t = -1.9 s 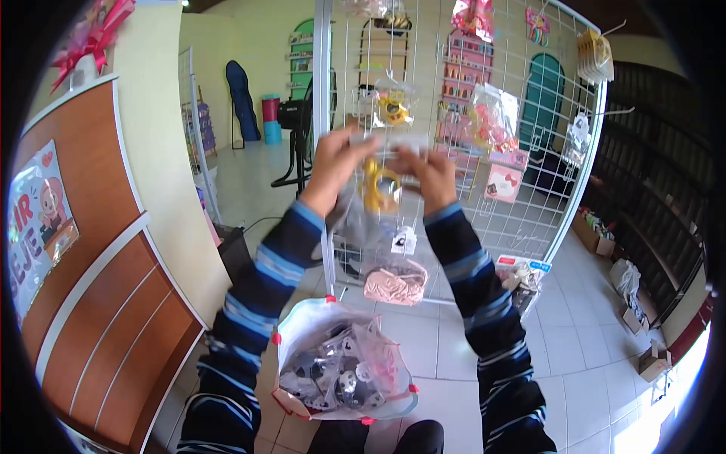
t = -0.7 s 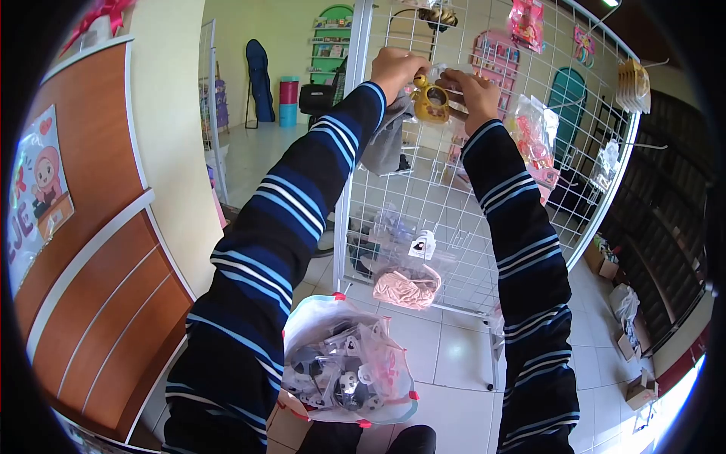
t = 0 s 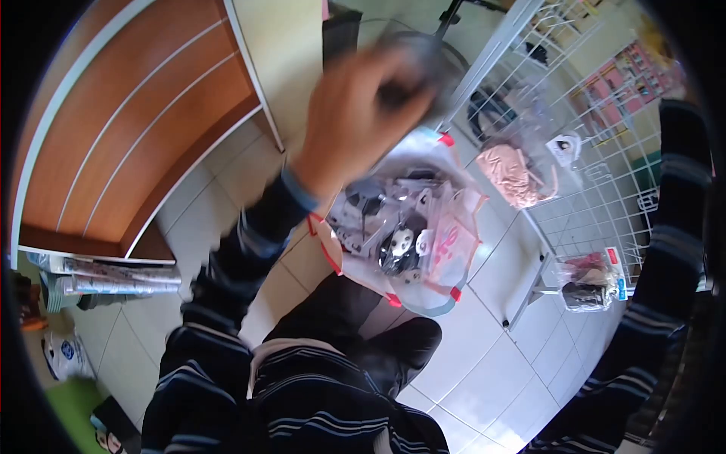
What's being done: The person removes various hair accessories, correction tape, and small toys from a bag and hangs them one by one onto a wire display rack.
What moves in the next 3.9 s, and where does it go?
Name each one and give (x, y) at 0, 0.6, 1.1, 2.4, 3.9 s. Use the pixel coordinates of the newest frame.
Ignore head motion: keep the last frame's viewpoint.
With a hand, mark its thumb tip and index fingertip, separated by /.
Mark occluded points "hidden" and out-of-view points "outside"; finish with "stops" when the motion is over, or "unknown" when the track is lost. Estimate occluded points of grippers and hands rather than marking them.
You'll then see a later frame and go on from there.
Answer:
gray cloth: (414, 77) (310, 196) (325, 199) (389, 249) hidden
white and pink tote bag with red trim: (399, 225) (400, 219) (407, 220) (415, 228) (415, 228)
left hand: (427, 112)/(412, 90) (302, 217)/(314, 192) (319, 225)/(332, 196) (429, 227)/(425, 220) unknown

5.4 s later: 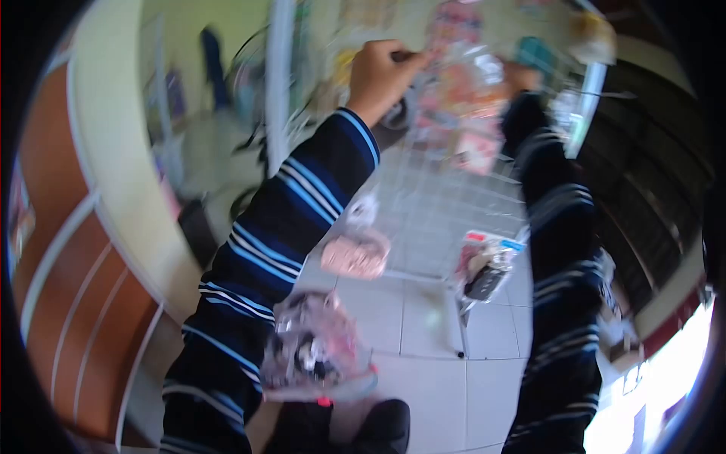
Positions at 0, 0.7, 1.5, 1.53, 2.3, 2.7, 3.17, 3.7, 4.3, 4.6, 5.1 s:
packet of pink beads: hidden hidden hidden hidden hidden hidden (315, 362) (308, 350) outside outside outside
gray cloth: (395, 116) (219, 357) (218, 360) (219, 360) (221, 358) (227, 359) (218, 341) (267, 330) outside outside outside
white and pink tote bag with red trim: (318, 348) (294, 342) stops
cream hair accessory in clear packet: hidden hidden (289, 338) (293, 337) (276, 348) stops
left hand: (423, 63)/(407, 71) (226, 375)/(224, 353) (228, 374)/(224, 347) (228, 374)/(225, 346) (230, 372)/(229, 345) (235, 371)/(235, 345) (227, 343)/(219, 326) (277, 321)/(278, 307) outside outside outside
right hand: (503, 66)/(502, 60) (265, 380)/(258, 367) (312, 331)/(315, 330) (317, 329)/(319, 328) (319, 355)/(319, 353) (323, 378)/(324, 374) (328, 363)/(325, 356) (328, 362)/(323, 350) outside outside outside

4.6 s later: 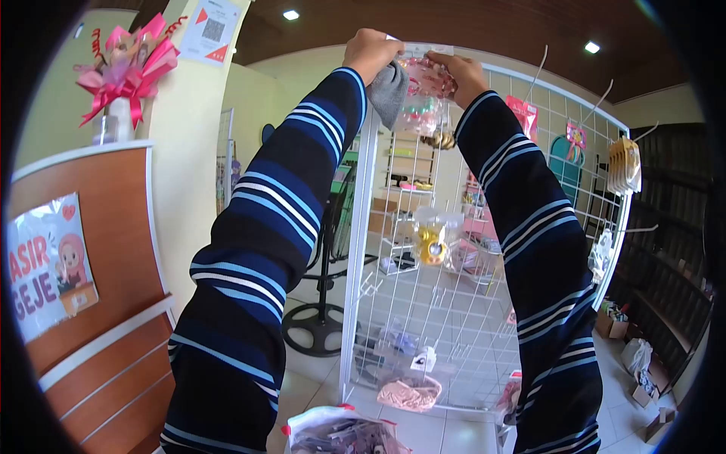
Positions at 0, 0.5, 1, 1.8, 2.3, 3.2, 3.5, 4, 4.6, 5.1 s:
gray cloth: (388, 94) (392, 88) (386, 101) outside outside (271, 430) (264, 430) (266, 431) (263, 432) (272, 440)
white and pink tote bag with red trim: outside outside outside outside outside (336, 448) (330, 449) (324, 448) (332, 449) (339, 450)
clear packet of colorful hair accessories: hidden hidden hidden hidden hidden hidden hidden hidden (322, 430) (308, 453)
left hand: (401, 47)/(394, 52) (402, 50)/(396, 57) (398, 65)/(389, 71) outside outside (280, 444)/(280, 425) (273, 444)/(273, 426) (274, 443)/(274, 427) (274, 442)/(271, 431) (281, 444)/(280, 437)
right hand: (429, 49)/(430, 56) (430, 53)/(431, 58) (421, 60)/(424, 67) outside outside/(384, 439) (321, 448)/(313, 439) (353, 446)/(346, 449) (319, 439)/(316, 432) (327, 434)/(331, 426) (351, 433)/(337, 418)

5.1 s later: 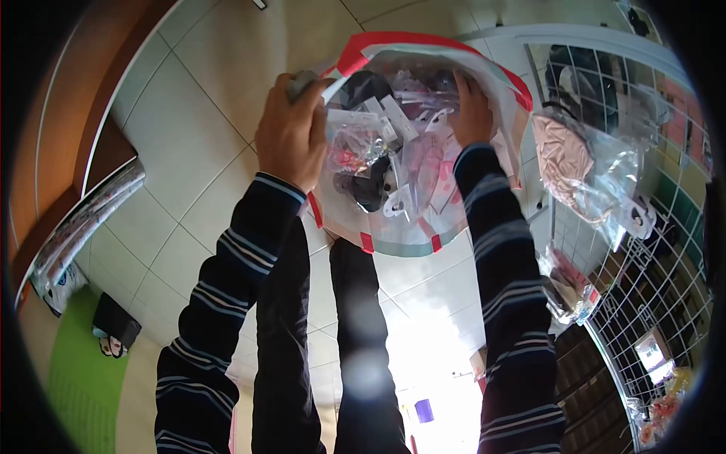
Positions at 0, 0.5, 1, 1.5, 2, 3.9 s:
gray cloth: (302, 85) (328, 87) (325, 75) (310, 72) hidden hidden
white and pink tote bag with red trim: (417, 142) (423, 138) (419, 137) (416, 141) (399, 148) (541, 418)
left hand: (318, 100)/(326, 83) (345, 101)/(357, 81) (347, 89)/(354, 68) (334, 87)/(340, 67) (294, 110)/(284, 100) (558, 421)/(558, 419)
right hand: (451, 110)/(456, 75) (353, 111)/(352, 101) (447, 162)/(455, 143) (440, 183)/(474, 170) (470, 230)/(504, 210) (538, 449)/(536, 444)

